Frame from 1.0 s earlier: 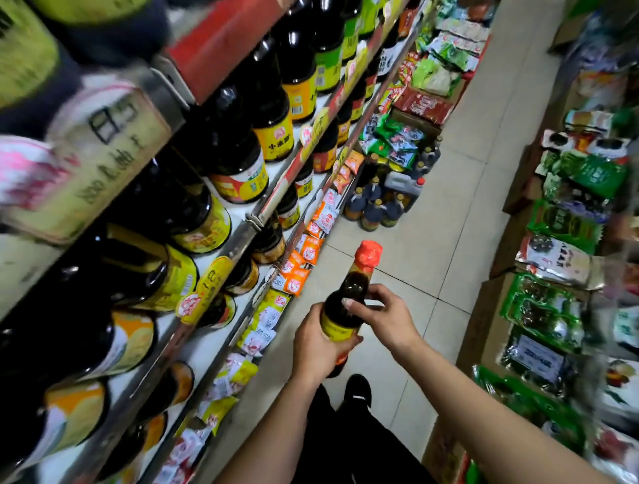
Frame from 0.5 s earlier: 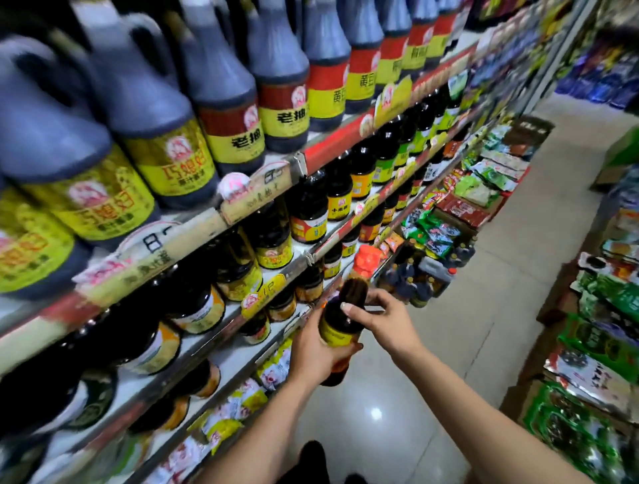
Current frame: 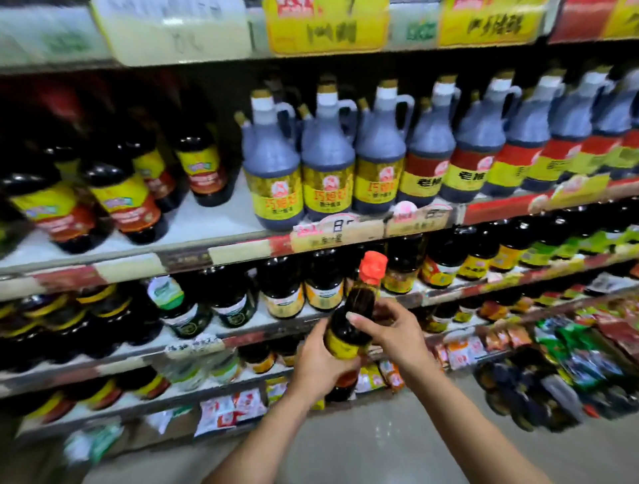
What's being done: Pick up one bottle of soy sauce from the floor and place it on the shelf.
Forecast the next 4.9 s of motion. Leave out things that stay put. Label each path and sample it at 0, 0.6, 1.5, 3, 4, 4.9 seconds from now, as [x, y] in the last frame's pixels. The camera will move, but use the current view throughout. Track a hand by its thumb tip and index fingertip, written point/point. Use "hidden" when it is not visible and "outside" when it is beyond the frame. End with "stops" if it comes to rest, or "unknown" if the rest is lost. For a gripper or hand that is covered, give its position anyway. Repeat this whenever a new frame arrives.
dark soy sauce bottle with red cap: [352, 323] [185, 264] [164, 171] [197, 173] [201, 172] [202, 170]
left hand: [365, 358]/[347, 325] [208, 296]/[187, 269] [191, 189]/[166, 164] [210, 221]/[192, 188] [212, 224]/[192, 187] [217, 224]/[191, 189]
right hand: [346, 318]/[358, 311] [169, 255]/[189, 249] [136, 143]/[164, 140] [191, 199]/[208, 181] [178, 183]/[206, 156] [193, 200]/[206, 175]

